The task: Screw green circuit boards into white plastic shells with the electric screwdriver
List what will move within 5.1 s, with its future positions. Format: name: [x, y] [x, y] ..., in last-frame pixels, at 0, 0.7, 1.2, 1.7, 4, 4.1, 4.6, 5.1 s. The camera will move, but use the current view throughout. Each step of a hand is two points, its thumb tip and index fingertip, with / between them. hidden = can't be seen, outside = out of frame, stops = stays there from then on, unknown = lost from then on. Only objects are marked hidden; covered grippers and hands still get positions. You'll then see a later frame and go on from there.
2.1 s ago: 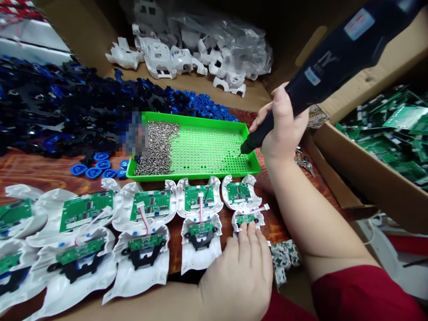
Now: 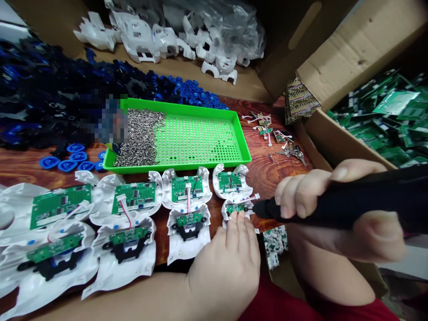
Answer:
dark blue electric screwdriver: [361, 198] [319, 39] [319, 46] [355, 53] outside outside [344, 35] [310, 40]
white shell with green circuit boards: [188, 213] [188, 213] [188, 213] [188, 213] [188, 213] [219, 198] stops
left hand: [247, 244]/[252, 224] [245, 245]/[250, 223] [246, 245]/[251, 223] [245, 245]/[250, 223] [292, 257]/[298, 236] [262, 246]/[269, 219] [237, 233]/[232, 198] [241, 238]/[231, 199]
right hand: [396, 222]/[357, 186] [268, 69]/[272, 76] [272, 67]/[274, 76] [317, 53]/[314, 66] unknown

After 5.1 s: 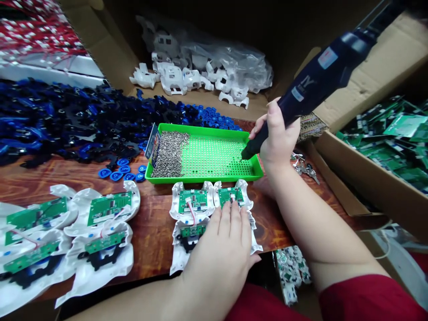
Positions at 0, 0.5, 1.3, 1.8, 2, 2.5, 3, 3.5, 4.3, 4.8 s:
dark blue electric screwdriver: [310, 87] [309, 86] [339, 135] [330, 134] [337, 135] [321, 86] [304, 85] [312, 119] [291, 123] [317, 79]
right hand: [269, 107]/[272, 107] [269, 107]/[269, 110] [298, 143]/[294, 138] [281, 149]/[280, 145] [285, 154]/[279, 147] [278, 104]/[277, 107] [264, 108]/[266, 111] [272, 123]/[274, 125] [234, 153]/[234, 150] [266, 105]/[266, 105]

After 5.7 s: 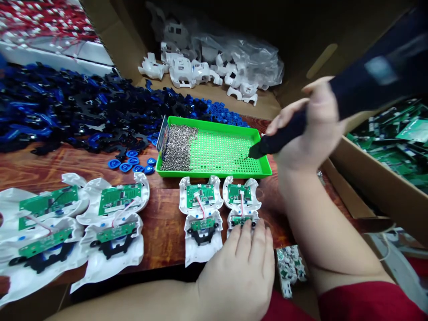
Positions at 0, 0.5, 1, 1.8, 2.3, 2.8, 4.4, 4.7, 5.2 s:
dark blue electric screwdriver: [364, 85] [378, 211] [365, 211] [402, 106] [333, 81] [331, 81] hidden [372, 217] [355, 213]
left hand: [266, 266]/[272, 236] [262, 262]/[266, 242] [266, 260]/[268, 241] [263, 258]/[264, 241] [264, 261]/[265, 239] [264, 260]/[265, 239] [268, 258]/[269, 237] stops

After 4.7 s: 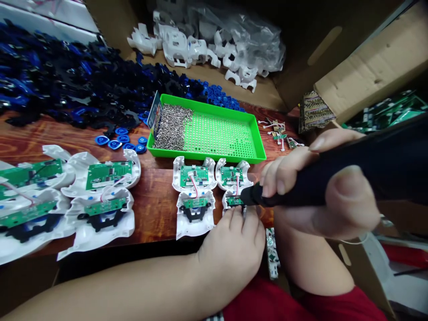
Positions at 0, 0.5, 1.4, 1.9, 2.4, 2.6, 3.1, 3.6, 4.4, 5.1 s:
dark blue electric screwdriver: [358, 169] [342, 167] [338, 170] [335, 162] [407, 70] [353, 51] [335, 57] [336, 58] [343, 99] [355, 172]
left hand: [257, 234]/[259, 219] [256, 234]/[259, 218] [257, 234]/[261, 219] [256, 236]/[259, 218] [251, 234]/[256, 219] [252, 232]/[255, 218] [247, 229]/[254, 212] [244, 237]/[249, 220] [234, 237]/[242, 220] [236, 235]/[243, 217]

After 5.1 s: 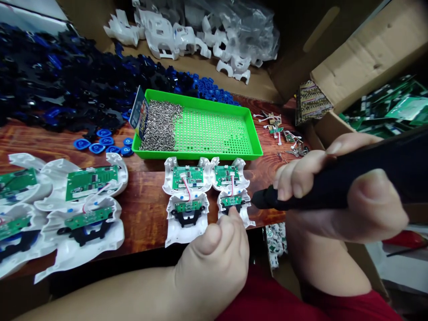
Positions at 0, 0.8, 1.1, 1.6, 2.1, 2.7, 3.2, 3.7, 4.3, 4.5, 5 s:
dark blue electric screwdriver: [364, 174] [368, 180] [370, 188] [350, 181] [366, 186] [369, 32] [332, 35] [330, 35] hidden hidden hidden
left hand: [234, 237]/[241, 218] [237, 237]/[241, 220] [243, 239]/[246, 222] [238, 236]/[243, 221] [236, 235]/[244, 221] [242, 238]/[248, 218] [243, 240]/[247, 219] [243, 236]/[247, 217] [244, 239]/[248, 219] [247, 240]/[248, 220] [252, 241]/[252, 221]
right hand: [373, 168]/[340, 156] [355, 194]/[344, 173] [349, 201]/[340, 174] unknown

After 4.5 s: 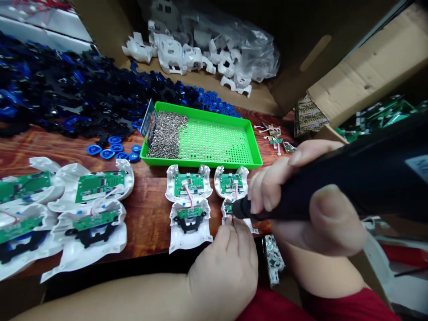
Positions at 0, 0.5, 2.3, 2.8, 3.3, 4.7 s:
dark blue electric screwdriver: hidden hidden outside [324, 73] [316, 75] hidden
white shell with green circuit boards: [189, 204] [189, 204] [189, 204] [194, 203] [198, 202] [218, 219]
left hand: [246, 249]/[248, 229] [252, 250]/[251, 230] [194, 222]/[175, 193] unknown

